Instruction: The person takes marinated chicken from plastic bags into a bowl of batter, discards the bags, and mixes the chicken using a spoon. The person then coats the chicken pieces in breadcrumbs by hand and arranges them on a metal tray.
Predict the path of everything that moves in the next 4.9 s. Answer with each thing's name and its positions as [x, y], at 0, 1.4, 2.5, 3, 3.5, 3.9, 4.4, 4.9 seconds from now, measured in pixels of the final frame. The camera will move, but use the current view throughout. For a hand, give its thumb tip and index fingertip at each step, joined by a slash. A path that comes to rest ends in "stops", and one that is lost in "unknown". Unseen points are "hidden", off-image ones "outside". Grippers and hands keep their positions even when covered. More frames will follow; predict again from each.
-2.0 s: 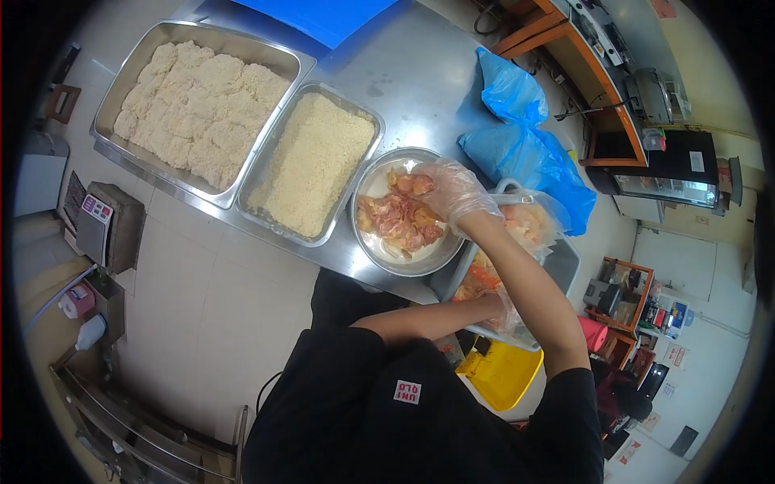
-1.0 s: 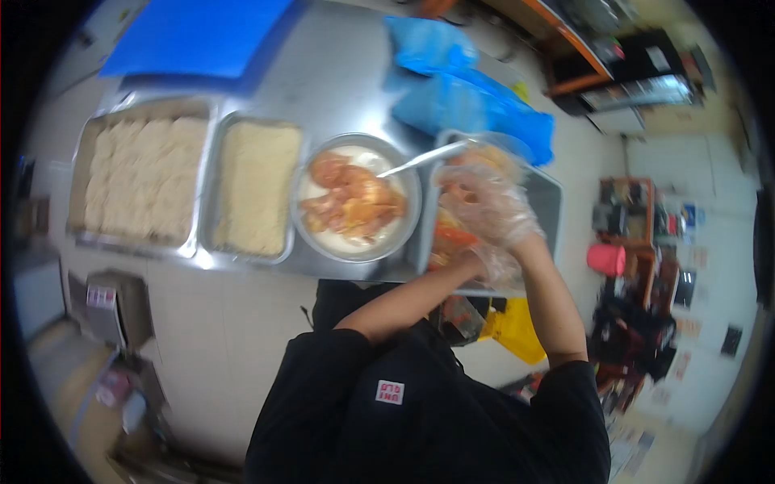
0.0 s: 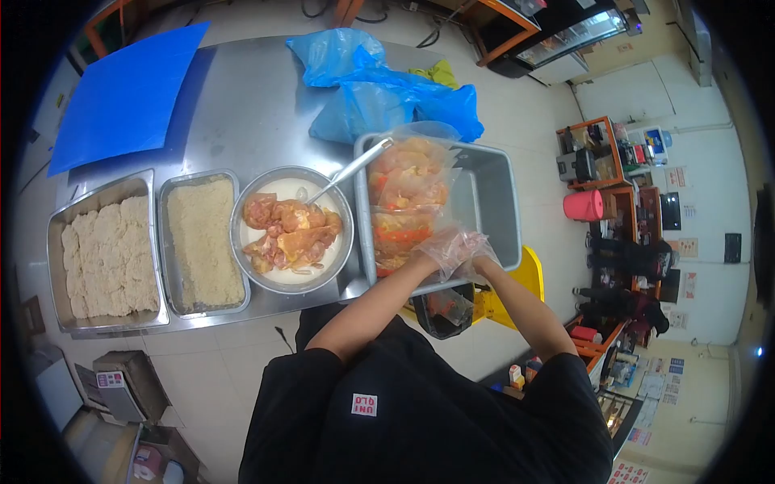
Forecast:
clear plastic chicken bag: [466, 257] [477, 258] [469, 241] [467, 258] [473, 253] stops
handful of marinated chicken: hidden [512, 250] [298, 219] [284, 216] stops
right hand: [456, 260]/[457, 245] [517, 257]/[511, 243] [280, 245]/[272, 216] [371, 213]/[368, 184] [455, 256]/[452, 241] stops

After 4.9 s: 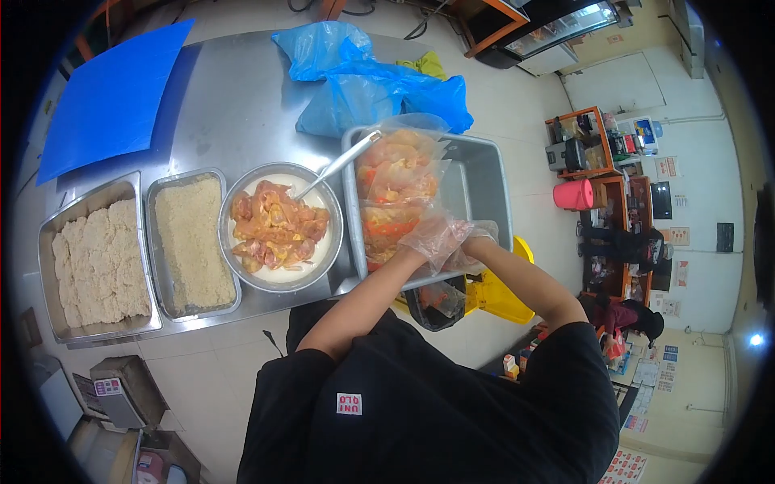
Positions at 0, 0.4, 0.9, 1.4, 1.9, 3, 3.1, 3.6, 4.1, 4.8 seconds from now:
handful of marinated chicken: hidden [479, 244] [468, 195] [284, 254] [295, 256] stops
left hand: [466, 228]/[459, 230] [467, 221]/[460, 226] [466, 218]/[464, 212] [459, 221]/[455, 220] [465, 224]/[461, 227] stops
right hand: [446, 245]/[446, 231] [469, 251]/[470, 241] [456, 208]/[483, 198] [293, 269]/[284, 253] [495, 233]/[492, 226] [440, 244]/[439, 232] [443, 244]/[442, 231] [442, 243]/[441, 229] [435, 247]/[433, 232] [464, 256]/[461, 244]

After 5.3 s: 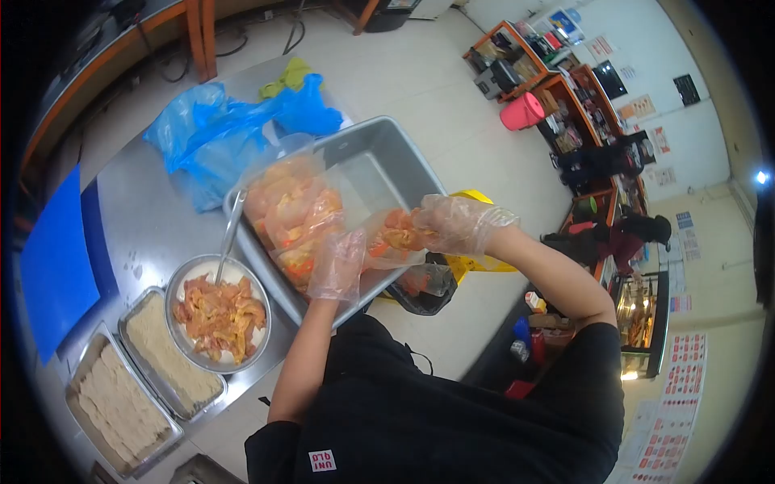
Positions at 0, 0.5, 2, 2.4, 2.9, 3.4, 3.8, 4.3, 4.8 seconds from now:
clear plastic chicken bag: [390, 242] [372, 245] [536, 217] [509, 254] [472, 256] [423, 296] hidden hidden hidden
slotted metal spatula: [231, 232] [231, 232] [231, 232] [231, 232] [231, 232] [231, 232] [227, 200] [199, 252] [172, 297]
handful of marinated chicken: [404, 230] [343, 230] [216, 311] stops
left hand: [359, 235]/[360, 240] [359, 245]/[359, 243] [528, 198]/[513, 202] [507, 235]/[497, 239] [482, 260]/[473, 262] [248, 276]/[248, 267] [235, 213]/[223, 215] [205, 207]/[211, 213] [144, 284]/[156, 287]
right hand: [423, 241]/[429, 231] [349, 269]/[339, 251] [589, 217]/[591, 202] [600, 238]/[604, 227] [577, 243]/[579, 231] [491, 216]/[486, 189] [404, 166]/[394, 137] [372, 176]/[355, 148] [349, 182]/[331, 151]

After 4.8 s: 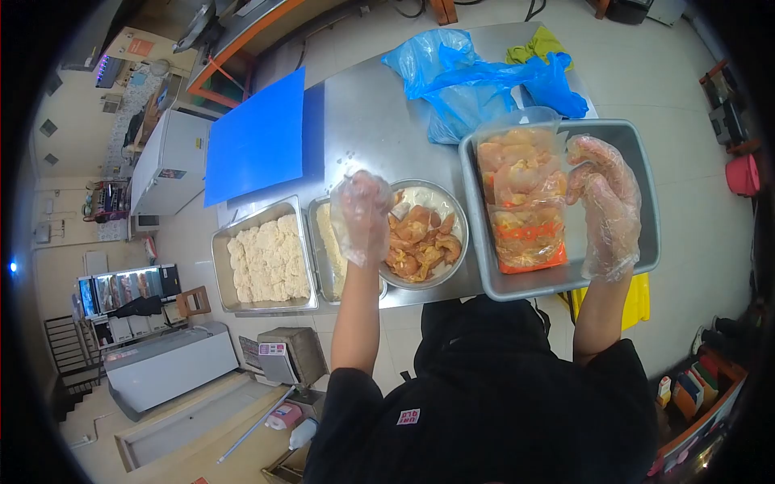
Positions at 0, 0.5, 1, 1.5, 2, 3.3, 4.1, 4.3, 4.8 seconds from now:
slotted metal spatula: [385, 206] [352, 263] [359, 261] [361, 281] [327, 284] [358, 257] [336, 283] [335, 283] [368, 248]
left hand: [364, 186]/[374, 192] [297, 306]/[334, 284] [303, 316]/[337, 283] [335, 342]/[355, 294] [240, 363]/[283, 324] [316, 236]/[333, 243] [259, 342]/[297, 310] [255, 346]/[294, 313] [314, 275]/[348, 258]
right hand: [588, 181]/[580, 144] [585, 184]/[575, 144] [579, 188]/[565, 146] [569, 187]/[556, 144] [556, 183]/[540, 144] [541, 187]/[526, 151] [543, 199]/[529, 162] [548, 198]/[534, 162] [538, 201]/[526, 163]

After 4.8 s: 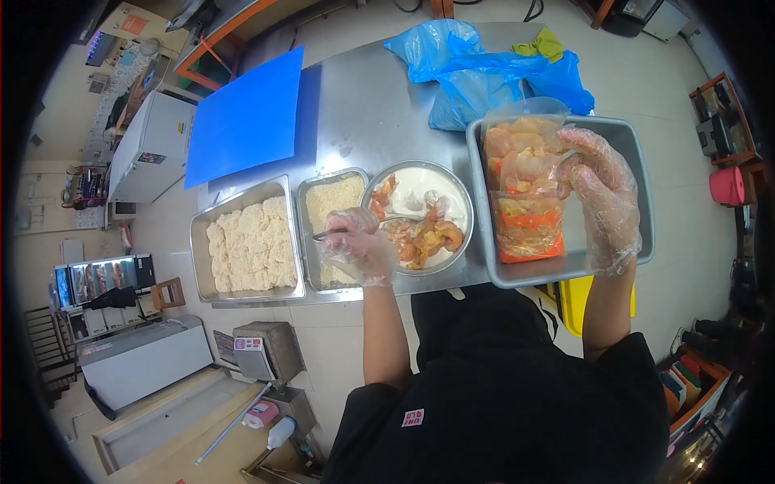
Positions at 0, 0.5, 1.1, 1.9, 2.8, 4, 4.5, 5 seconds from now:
slotted metal spatula: [381, 221] [343, 249] [349, 246] [371, 241] [376, 247] [399, 227] [364, 265] [390, 236]
left hand: [323, 247]/[357, 233] [279, 326]/[315, 281] [278, 302]/[319, 275] [337, 242]/[346, 240] [299, 271]/[343, 253] [343, 232]/[375, 228] [272, 299]/[325, 276] [345, 225]/[364, 228]

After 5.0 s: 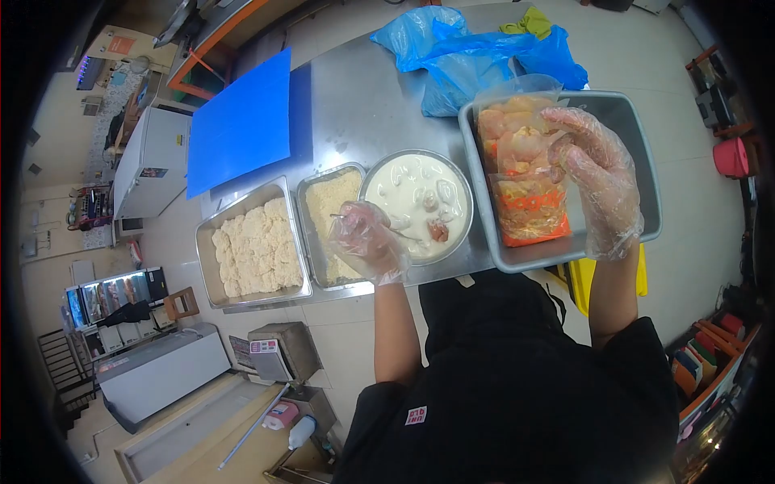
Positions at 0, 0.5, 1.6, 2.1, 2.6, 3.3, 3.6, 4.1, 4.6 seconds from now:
slotted metal spatula: [385, 227] [355, 255] [391, 218] [375, 237] [371, 225] [404, 175] [399, 174] [410, 163] [405, 116]
left hand: [339, 220]/[358, 221] [296, 321]/[333, 284] [333, 230]/[355, 216] [288, 258]/[337, 244] [295, 251]/[326, 246] [387, 207]/[384, 192] [374, 241]/[377, 212] [364, 197]/[380, 198] [426, 113]/[426, 108]
right hand: [567, 155]/[545, 121] [564, 156]/[542, 120] [569, 151]/[549, 117] [573, 147]/[552, 114] [582, 151]/[560, 115] [610, 161]/[591, 124] [613, 167]/[592, 130] [606, 170]/[591, 133] [592, 163]/[577, 126]

